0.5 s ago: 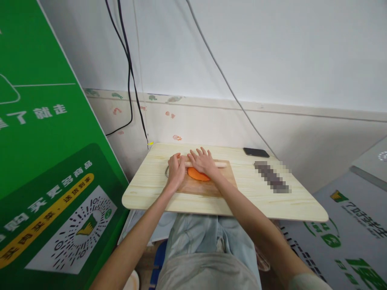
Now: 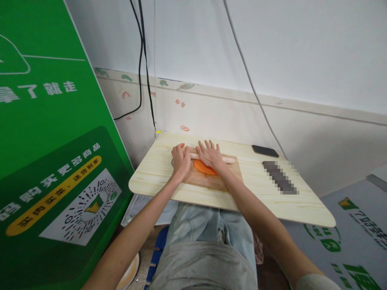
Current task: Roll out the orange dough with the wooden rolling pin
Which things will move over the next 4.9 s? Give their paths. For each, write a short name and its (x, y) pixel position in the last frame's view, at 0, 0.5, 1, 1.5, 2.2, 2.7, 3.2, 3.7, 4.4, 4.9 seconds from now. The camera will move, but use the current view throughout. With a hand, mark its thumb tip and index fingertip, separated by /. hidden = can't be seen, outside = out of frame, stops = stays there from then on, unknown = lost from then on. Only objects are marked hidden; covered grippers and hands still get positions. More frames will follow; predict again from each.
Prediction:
right hand: (197, 149)/(200, 142) (199, 150)/(200, 143) (199, 139)/(200, 137) (200, 150)/(200, 144) (198, 160)/(199, 151) (199, 145)/(199, 143) (200, 145)/(201, 143) (198, 155)/(200, 148) (199, 142)/(202, 135) (196, 155)/(199, 150)

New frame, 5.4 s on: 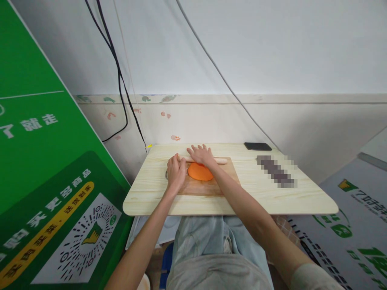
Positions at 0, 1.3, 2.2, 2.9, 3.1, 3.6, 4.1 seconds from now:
wooden rolling pin: (203, 160) (202, 171) (202, 177) (202, 167) (202, 169) (203, 173) (201, 170)
left hand: (181, 158)/(179, 154) (189, 159)/(188, 155) (187, 170)/(186, 163) (189, 154)/(188, 150) (189, 156)/(188, 151) (188, 162)/(189, 155) (185, 158)/(186, 154)
right hand: (188, 151)/(191, 148) (215, 163)/(213, 157) (216, 174)/(216, 165) (213, 158)/(212, 151) (214, 160)/(213, 153) (216, 169)/(214, 158) (213, 161)/(211, 151)

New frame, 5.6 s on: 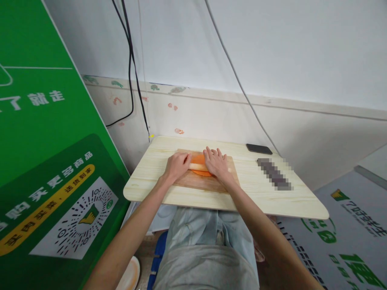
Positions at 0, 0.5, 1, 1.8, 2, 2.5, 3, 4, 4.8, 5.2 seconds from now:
wooden rolling pin: (199, 168) (195, 163) (191, 165) (190, 164) (191, 161) (189, 168) (190, 164) (195, 166) (212, 158) (213, 160)
left hand: (190, 153)/(189, 161) (183, 145)/(181, 159) (174, 143)/(177, 153) (170, 143)/(175, 153) (171, 144)/(175, 150) (169, 144)/(174, 150) (173, 145)/(177, 152) (179, 148)/(180, 158) (199, 143)/(200, 150) (203, 145)/(201, 150)
right hand: (205, 151)/(206, 147) (204, 147)/(202, 150) (201, 151)/(200, 149) (201, 150)/(203, 146) (204, 145)/(204, 142) (199, 157)/(203, 149) (201, 150)/(203, 145) (206, 152)/(202, 151) (233, 153)/(229, 165) (232, 153)/(229, 165)

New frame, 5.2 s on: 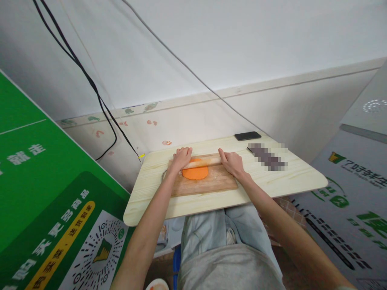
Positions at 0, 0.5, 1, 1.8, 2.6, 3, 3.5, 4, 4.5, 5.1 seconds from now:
wooden rolling pin: (204, 161) (205, 167) (203, 166) (205, 168) (206, 169) (206, 174) (206, 173) (205, 167) (207, 173) (207, 177)
left hand: (190, 150)/(191, 155) (191, 157)/(189, 152) (191, 157)/(188, 151) (194, 160)/(190, 154) (196, 160)/(193, 153) (194, 169)/(194, 160) (194, 168)/(192, 159) (195, 160)/(192, 154) (196, 168)/(195, 160) (197, 175)/(196, 164)
right hand: (218, 150)/(221, 162) (217, 149)/(217, 158) (219, 151)/(216, 154) (217, 153)/(215, 160) (216, 157)/(214, 155) (219, 166)/(216, 158) (219, 165)/(216, 158) (216, 156)/(213, 152) (219, 165)/(214, 161) (220, 170)/(215, 164)

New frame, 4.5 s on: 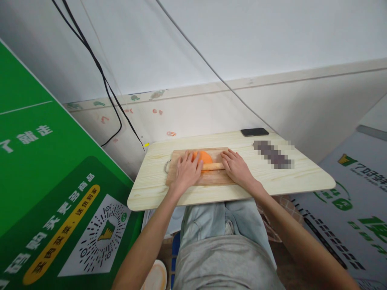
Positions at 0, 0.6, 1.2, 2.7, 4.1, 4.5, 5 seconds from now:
wooden rolling pin: (210, 167) (210, 171) (208, 163) (205, 136) (205, 137) (203, 140) (202, 156)
left hand: (200, 161)/(199, 153) (201, 168)/(200, 157) (197, 151)/(194, 146) (212, 170)/(206, 150) (210, 170)/(204, 149) (203, 168)/(207, 148) (189, 150)/(189, 147)
right hand: (223, 159)/(219, 155) (224, 165)/(219, 159) (216, 153)/(217, 157) (212, 143)/(211, 144) (212, 143)/(211, 145) (211, 145)/(210, 146) (209, 153)/(210, 156)

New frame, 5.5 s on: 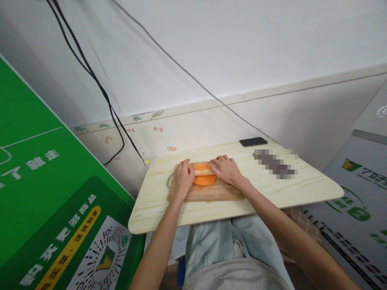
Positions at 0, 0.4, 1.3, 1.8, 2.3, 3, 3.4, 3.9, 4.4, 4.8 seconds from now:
wooden rolling pin: (203, 172) (204, 173) (205, 182) (205, 184) (205, 174) (204, 178) (204, 183) (204, 173) (205, 176) (207, 180)
left hand: (188, 168)/(190, 160) (192, 166)/(192, 158) (190, 176)/(188, 169) (191, 179)/(189, 171) (192, 164)/(190, 156) (191, 173)/(189, 160) (191, 178)/(189, 165) (192, 164)/(190, 155) (194, 168)/(191, 161) (195, 176)/(193, 168)
right hand: (212, 166)/(210, 163) (210, 167)/(208, 159) (217, 175)/(215, 170) (217, 180)/(216, 171) (216, 164)/(215, 162) (216, 172)/(213, 168) (216, 178)/(214, 172) (212, 162)/(210, 159) (215, 167)/(213, 160) (217, 173)/(215, 166)

